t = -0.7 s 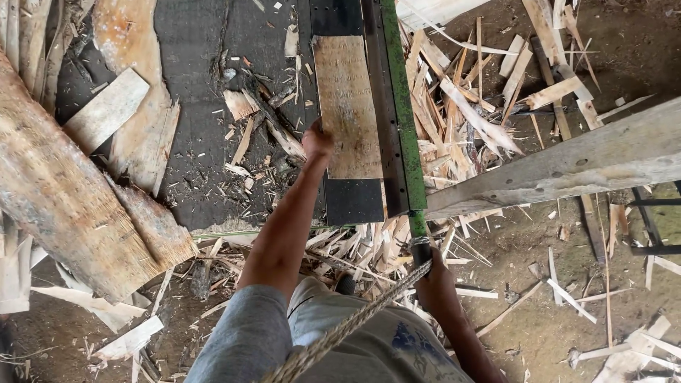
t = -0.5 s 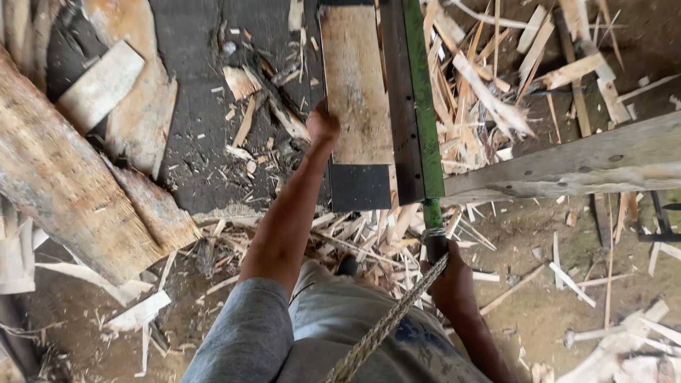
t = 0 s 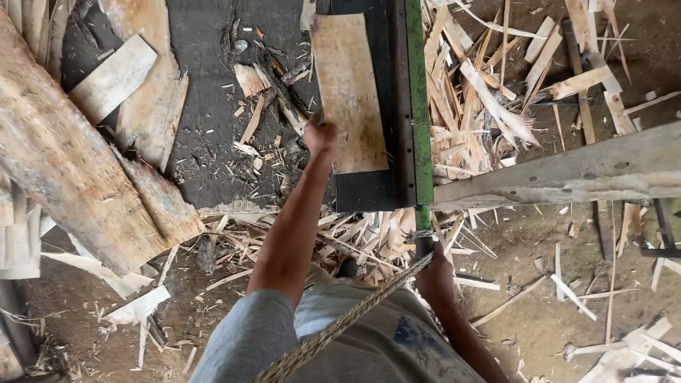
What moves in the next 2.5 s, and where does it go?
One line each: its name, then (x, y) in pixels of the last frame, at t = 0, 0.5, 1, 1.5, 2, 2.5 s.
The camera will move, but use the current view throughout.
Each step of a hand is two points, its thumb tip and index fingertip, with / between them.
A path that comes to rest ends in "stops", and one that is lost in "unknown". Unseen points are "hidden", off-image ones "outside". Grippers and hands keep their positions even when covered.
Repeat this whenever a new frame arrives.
short rectangular wood veneer piece: (349, 94) (253, 140) (183, 207) outside hidden hidden
green guillotine cutter blade lever: (416, 112) (395, 122) (465, 91) hidden hidden hidden
left hand: (324, 128)/(321, 106) (241, 176)/(225, 154) (176, 260)/(159, 229) outside (23, 282)/(50, 266) (109, 276)/(123, 259)
right hand: (414, 257)/(426, 246) (415, 265)/(419, 245) (273, 284)/(272, 253) (295, 256)/(297, 251) (271, 324)/(277, 309) (194, 336)/(192, 283)

